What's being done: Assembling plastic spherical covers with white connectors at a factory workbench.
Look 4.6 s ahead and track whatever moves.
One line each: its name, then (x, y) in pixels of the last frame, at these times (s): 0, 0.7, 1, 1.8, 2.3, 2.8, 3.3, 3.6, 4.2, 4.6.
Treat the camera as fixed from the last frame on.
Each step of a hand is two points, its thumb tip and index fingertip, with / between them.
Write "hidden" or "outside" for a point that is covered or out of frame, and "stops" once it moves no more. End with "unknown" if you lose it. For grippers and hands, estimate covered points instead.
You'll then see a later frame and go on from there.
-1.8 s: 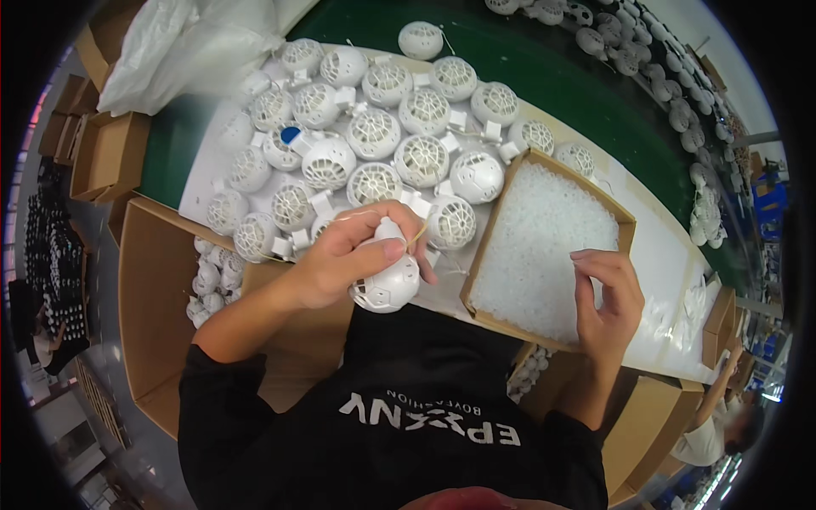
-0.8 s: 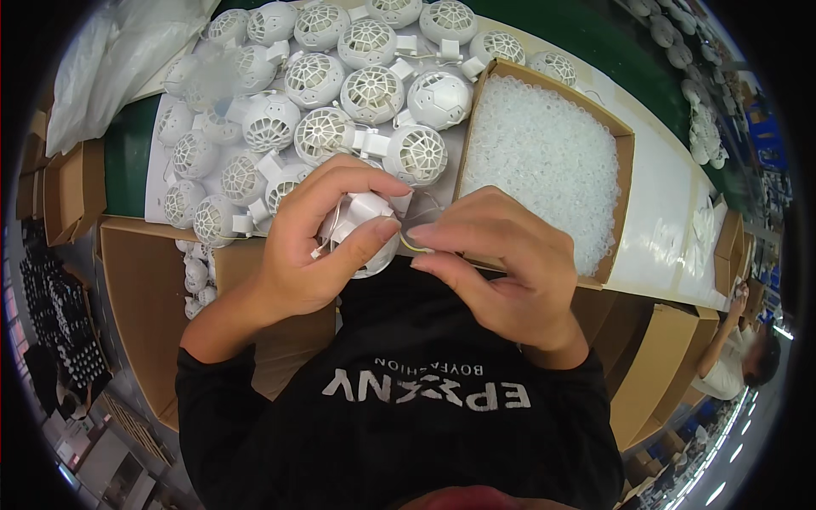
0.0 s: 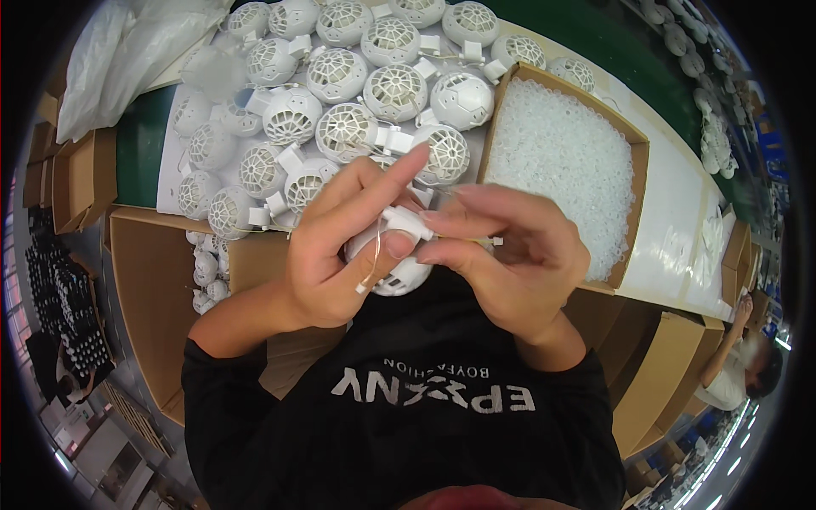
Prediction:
white plastic spherical cover with wires: (390, 256) (452, 227) (457, 238) (351, 251) (360, 248) (355, 242) (358, 229) (362, 225) (412, 241) (383, 263)
left hand: (412, 238)/(425, 148) (437, 183)/(467, 138) (417, 197)/(473, 135) (355, 222)/(376, 212) (367, 231)/(382, 212) (369, 230)/(377, 209) (389, 233)/(403, 219) (392, 229)/(405, 212) (430, 268)/(437, 207) (426, 303)/(417, 157)
right hand: (434, 245)/(461, 186) (561, 195)/(586, 139) (565, 207)/(565, 188) (517, 238)/(566, 189) (439, 273)/(474, 225) (436, 265)/(480, 217) (463, 249)/(521, 199) (458, 256)/(506, 203) (453, 257)/(466, 237) (438, 238)/(462, 195)

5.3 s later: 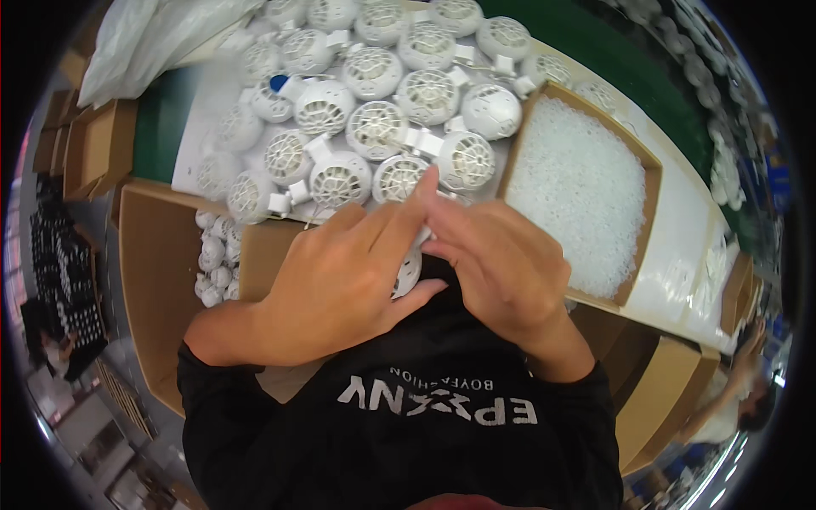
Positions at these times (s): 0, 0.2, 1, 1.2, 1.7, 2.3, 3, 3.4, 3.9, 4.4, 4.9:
white plastic spherical cover with wires: (400, 265) (235, 250) hidden hidden hidden hidden hidden hidden hidden hidden hidden
white plastic spherical cover with wires: (250, 195) (250, 195) (249, 191) (248, 190) (248, 187) (497, 215) (488, 184) (490, 203) (486, 200) (499, 214) (497, 246)
left hand: (425, 286)/(439, 164) (278, 269)/(244, 177) (262, 162)/(277, 118) (241, 222)/(244, 152) (207, 142)/(236, 113) (481, 190)/(478, 193) (492, 220)/(484, 196) (497, 224)/(486, 203) (500, 217)/(499, 190) (505, 282)/(519, 144) (505, 292)/(530, 155)
right hand: (439, 243)/(437, 213) (527, 244)/(557, 199) (581, 236)/(588, 228) (553, 216)/(566, 218) (549, 212)/(558, 215) (586, 212)/(590, 197) (503, 234)/(519, 216) (490, 229)/(514, 207) (497, 227)/(515, 211) (495, 226)/(522, 193) (499, 248)/(525, 212)

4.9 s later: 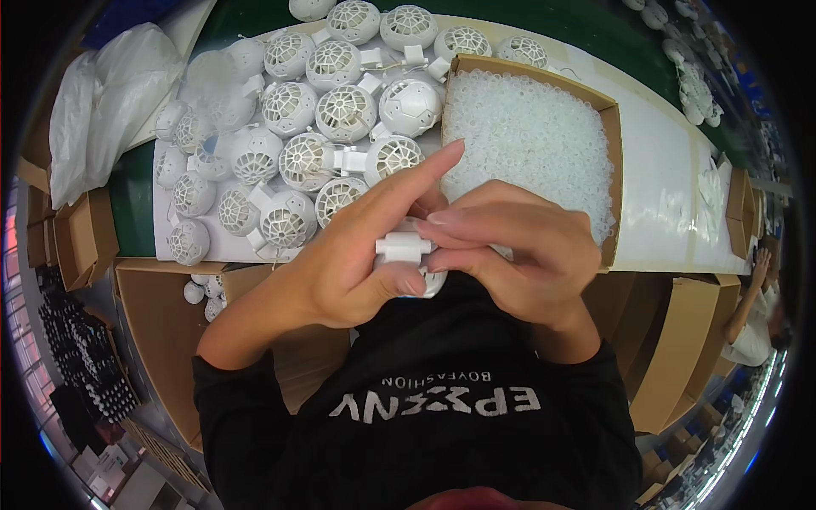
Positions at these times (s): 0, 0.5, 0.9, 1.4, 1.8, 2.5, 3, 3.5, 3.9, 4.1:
white plastic spherical cover with wires: (413, 260) (418, 268) (424, 209) (423, 206) (400, 223) (416, 231) (400, 210) (394, 201) (400, 205) (404, 212)
left hand: (431, 303)/(447, 146) (447, 247)/(455, 153) (351, 154)/(417, 116) (318, 128)/(402, 149) (329, 128)/(397, 164) (385, 197)/(399, 178) (370, 149)/(387, 165) (372, 186)/(374, 189) (389, 193)/(385, 196) (398, 201)/(391, 197)
right hand: (437, 252)/(440, 214) (449, 250)/(430, 211) (511, 208)/(500, 182) (510, 208)/(497, 176) (512, 212)/(498, 184) (502, 229)/(519, 182) (438, 250)/(441, 219) (439, 228)/(471, 176) (440, 225)/(477, 167) (434, 225)/(473, 164)

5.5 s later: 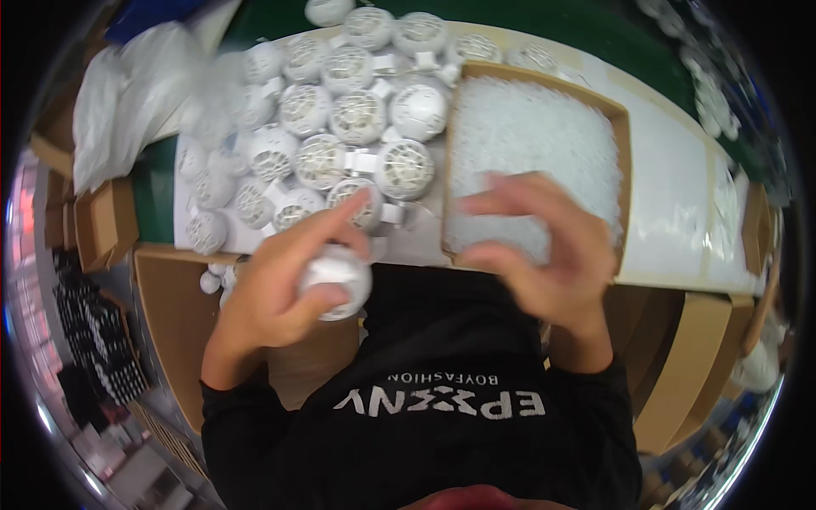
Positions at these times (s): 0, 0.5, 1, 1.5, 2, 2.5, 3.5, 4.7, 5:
white plastic spherical cover with wires: (205, 232) (205, 232) (210, 229) (353, 303) (320, 306) (371, 260) (403, 277) (392, 224) (391, 227)
left hand: (353, 290)/(365, 194) (215, 234)/(191, 208) (167, 212)/(184, 169) (324, 222)/(413, 254) (272, 242)/(321, 278) (344, 213)/(402, 192) (389, 214)/(426, 207) (416, 236)/(445, 196) (415, 237)/(443, 198)
right hand: (472, 243)/(480, 175) (536, 206)/(532, 171) (549, 212)/(563, 171) (496, 249)/(516, 191) (410, 250)/(426, 159) (437, 236)/(471, 163) (445, 224)/(420, 167) (539, 203)/(544, 157) (532, 200)/(541, 158)

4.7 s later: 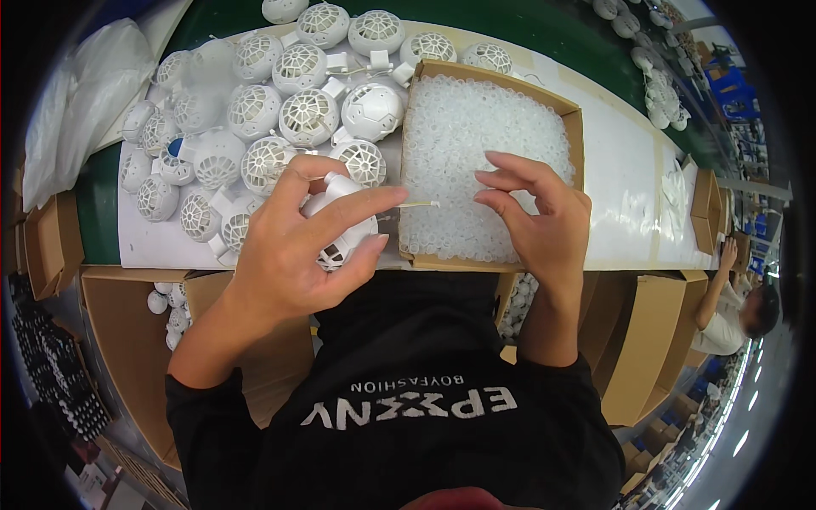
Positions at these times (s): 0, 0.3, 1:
right hand: (487, 195)/(492, 150) (480, 192)/(489, 151) (439, 221)/(455, 191)

